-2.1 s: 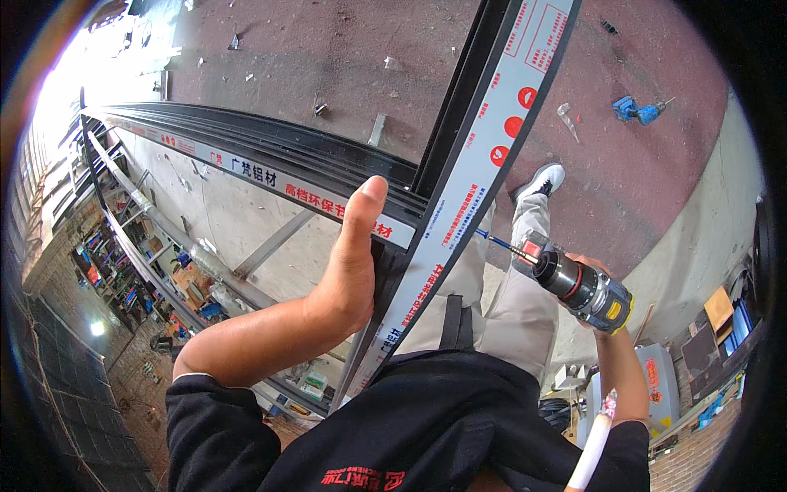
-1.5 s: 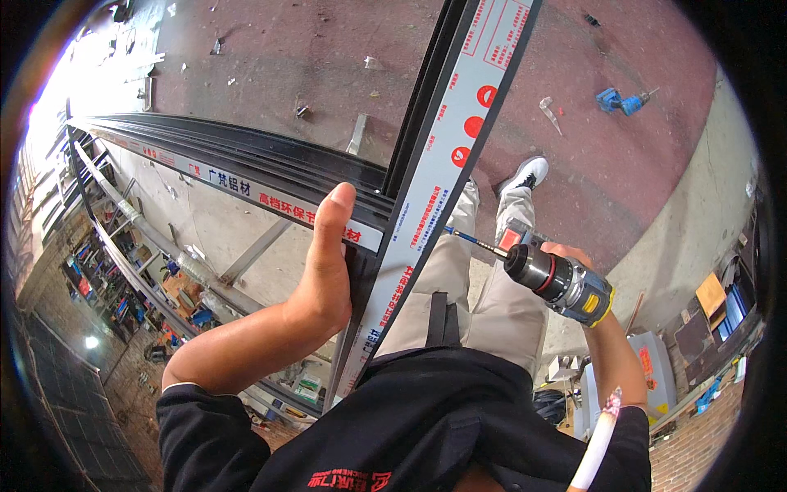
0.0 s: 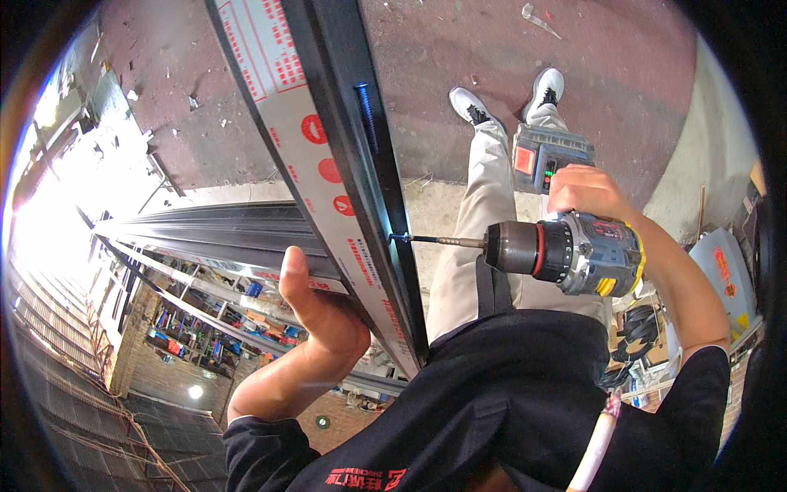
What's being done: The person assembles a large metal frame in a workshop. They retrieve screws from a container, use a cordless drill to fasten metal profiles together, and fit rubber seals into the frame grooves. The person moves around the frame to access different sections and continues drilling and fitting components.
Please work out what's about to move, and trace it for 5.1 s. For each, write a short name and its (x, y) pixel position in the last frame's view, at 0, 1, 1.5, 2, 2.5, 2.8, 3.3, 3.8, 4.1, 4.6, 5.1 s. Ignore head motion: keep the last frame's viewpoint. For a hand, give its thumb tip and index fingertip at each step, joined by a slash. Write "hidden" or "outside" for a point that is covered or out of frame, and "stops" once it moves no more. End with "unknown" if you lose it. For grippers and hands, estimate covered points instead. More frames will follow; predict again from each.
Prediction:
grey and yellow cordless drill: (568, 250) (563, 255) (559, 248) (557, 239) (592, 214) (670, 183) (692, 222) (675, 179) (671, 137) (702, 102) (718, 109)
long blue screw: (401, 237) (400, 239) (394, 239) (388, 221) stops
left hand: (273, 250)/(340, 208) (279, 253)/(352, 219) (275, 251)/(337, 217) (284, 244)/(355, 213) (277, 234)/(337, 181) (275, 240)/(320, 155) (308, 174)/(361, 167) (314, 158)/(356, 155) (294, 214)/(263, 228) (357, 77)/(301, 35) (498, 75)/(477, 46)
right hand: (562, 237)/(557, 216) (562, 229)/(555, 205) (559, 207)/(548, 197) (558, 201)/(536, 187) (588, 234)/(579, 196) (676, 188)/(666, 177) (677, 241)/(684, 239) (671, 208)/(677, 205) (670, 167)/(676, 162) (703, 121)/(704, 111) (670, 87)/(668, 64)

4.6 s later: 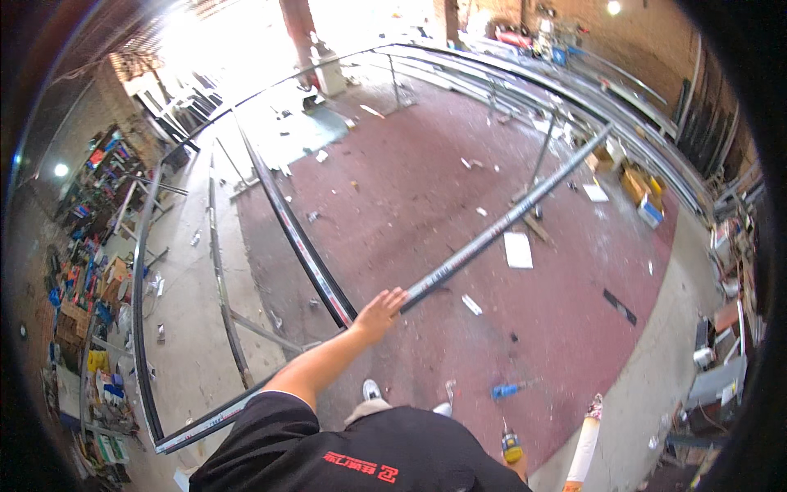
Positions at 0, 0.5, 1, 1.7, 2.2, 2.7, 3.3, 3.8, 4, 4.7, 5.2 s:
grey and yellow cordless drill: (510, 445) (505, 428) (464, 401) (421, 422) (405, 440) (397, 432) (376, 409) (377, 413) (379, 417) (375, 418) (386, 419)
long blue screw: hidden hidden (383, 362) (354, 367) (379, 379) (357, 367) (356, 341) (349, 343) (343, 347) (339, 344) (335, 371)
left hand: (394, 319)/(402, 301) (415, 347)/(418, 340) (396, 364)/(396, 364) (361, 364)/(363, 368) (345, 355)/(350, 353) (353, 312)/(352, 336) (342, 301)/(344, 321) (338, 303)/(342, 322) (338, 305)/(341, 324) (336, 304)/(340, 324) (354, 316)/(357, 338)
right hand: (503, 455)/(509, 451) (476, 409)/(484, 403) (458, 414)/(459, 406) (410, 433)/(412, 420) (381, 436)/(392, 429) (383, 427)/(390, 421) (372, 414)/(377, 398) (374, 411)/(375, 404) (374, 413)/(376, 405) (373, 415)/(375, 409) (376, 415)/(382, 410)

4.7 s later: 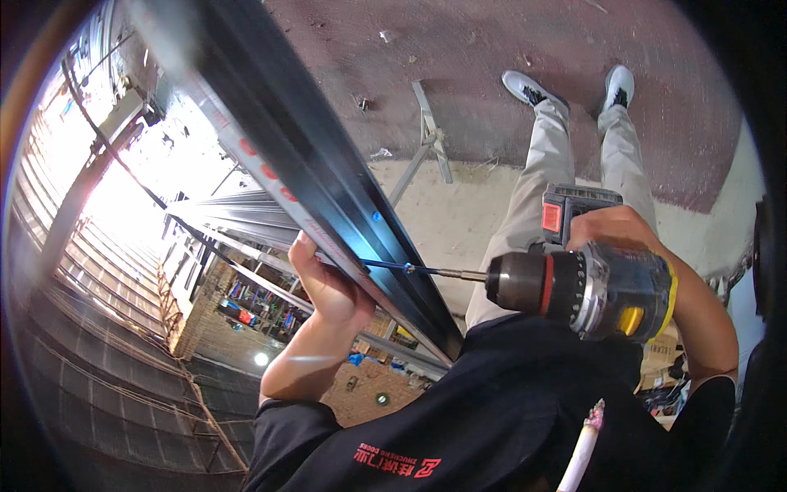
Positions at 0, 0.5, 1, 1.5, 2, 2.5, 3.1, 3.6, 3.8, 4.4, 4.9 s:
grey and yellow cordless drill: (590, 289) (611, 292) (618, 296) (605, 308) (594, 325) (580, 325) (572, 327) (574, 329) (569, 323) (579, 280) (607, 244)
long blue screw: (385, 264) (451, 258) (465, 257) (462, 266) (432, 279) (407, 281) (400, 284) (409, 285) (412, 284) hidden hidden
left hand: (294, 232)/(349, 207) (310, 235)/(381, 218) (308, 218)/(395, 214) (312, 231)/(409, 216) (316, 248)/(384, 234) (308, 247)/(364, 228) (307, 254)/(363, 224) (313, 251)/(376, 225) (316, 251)/(379, 223) (362, 243)/(405, 220) (416, 294)/(417, 231)
right hand: (581, 281)/(576, 258) (586, 286)/(590, 266) (589, 288)/(591, 266) (583, 284)/(583, 268) (589, 274)/(579, 261) (582, 274)/(575, 263) (576, 278)/(570, 265) (576, 274)/(568, 260) (574, 271)/(561, 258) (577, 262)/(547, 224) (597, 258)/(579, 209)

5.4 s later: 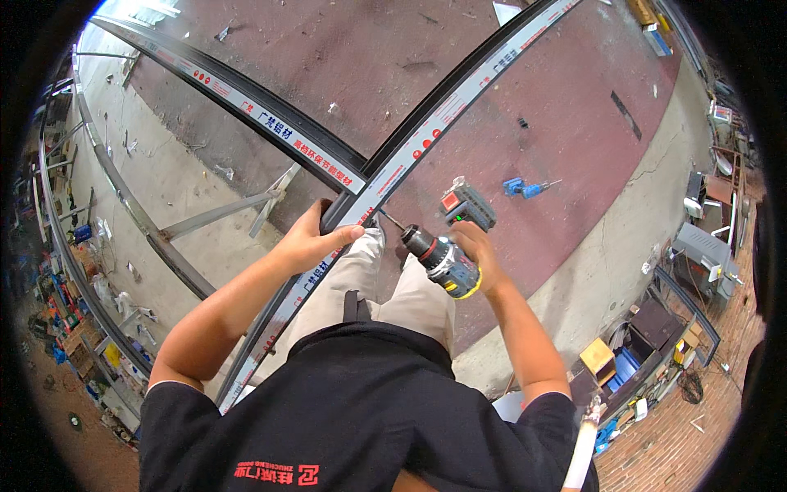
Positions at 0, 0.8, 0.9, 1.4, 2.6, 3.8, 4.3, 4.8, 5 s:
grey and yellow cordless drill: (445, 261) (450, 248) (452, 234) (468, 231) hidden (518, 270) (484, 221) (476, 208) (482, 216)
lit cigarette: (583, 445) (583, 445) (583, 445) (583, 445) outside (247, 317) (234, 265) stops
left hand: (361, 231)/(339, 210) (313, 281)/(288, 276) (313, 286)/(289, 282) (306, 278)/(281, 279) unknown
right hand: (449, 256)/(446, 240) (467, 233)/(456, 214) (469, 227)/(456, 204) (470, 235)/(468, 213) (506, 282)/(495, 282) (511, 263)/(509, 258) (478, 226)/(482, 221) (479, 221)/(482, 213) (476, 254)/(478, 247)

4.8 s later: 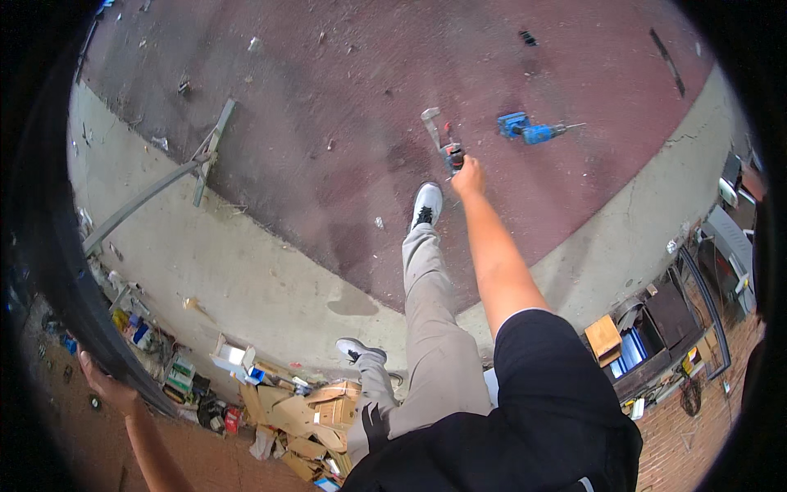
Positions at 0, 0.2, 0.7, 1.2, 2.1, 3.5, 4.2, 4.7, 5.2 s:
lit cigarette: (77, 341) (78, 340) (134, 382) hidden hidden (148, 357) (68, 290) (39, 260) hidden
left hand: (86, 356)/(87, 331) (90, 337)/(86, 316) (189, 413)/(146, 420) (296, 417)/(294, 414) (304, 432)/(305, 429) (148, 357)/(148, 359) (68, 290)/(69, 290) (69, 268)/(71, 268) unknown
right hand: (459, 174)/(465, 162) (451, 223)/(455, 212) (467, 314)/(473, 298) (320, 369)/(314, 349) (187, 435)/(186, 433) (104, 311)/(104, 303) (54, 264)/(55, 258) (29, 233)/(29, 231) unknown

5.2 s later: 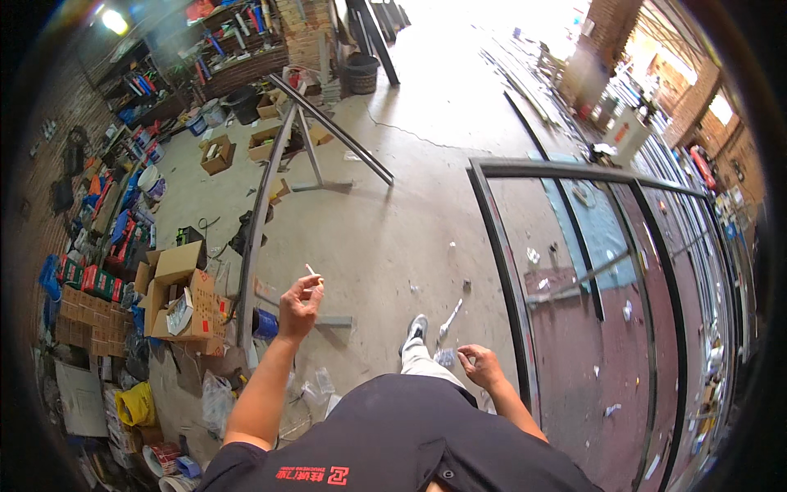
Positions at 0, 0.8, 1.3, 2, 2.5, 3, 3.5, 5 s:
lit cigarette: (312, 273) (394, 74) (417, 13) (405, 22) stops
short black metal profile: (332, 128) (332, 128) (332, 128) (315, 141) (362, 129) (418, 97) (460, 112) (569, 147)
left hand: (320, 289)/(319, 280) (333, 48)/(365, 41) (344, 8)/outside (280, 93)/(275, 101) (349, 56)/(352, 64) (417, 5)/(424, 13) (482, 48)/(488, 58) (602, 100)/(606, 112)
right hand: (460, 354)/(460, 351) (432, 180)/(432, 179) (417, 127)/(418, 127) (408, 110)/(410, 111) (393, 109)/(395, 111) (436, 95)/(447, 95) (473, 88)/(476, 98) (590, 115)/(587, 120)

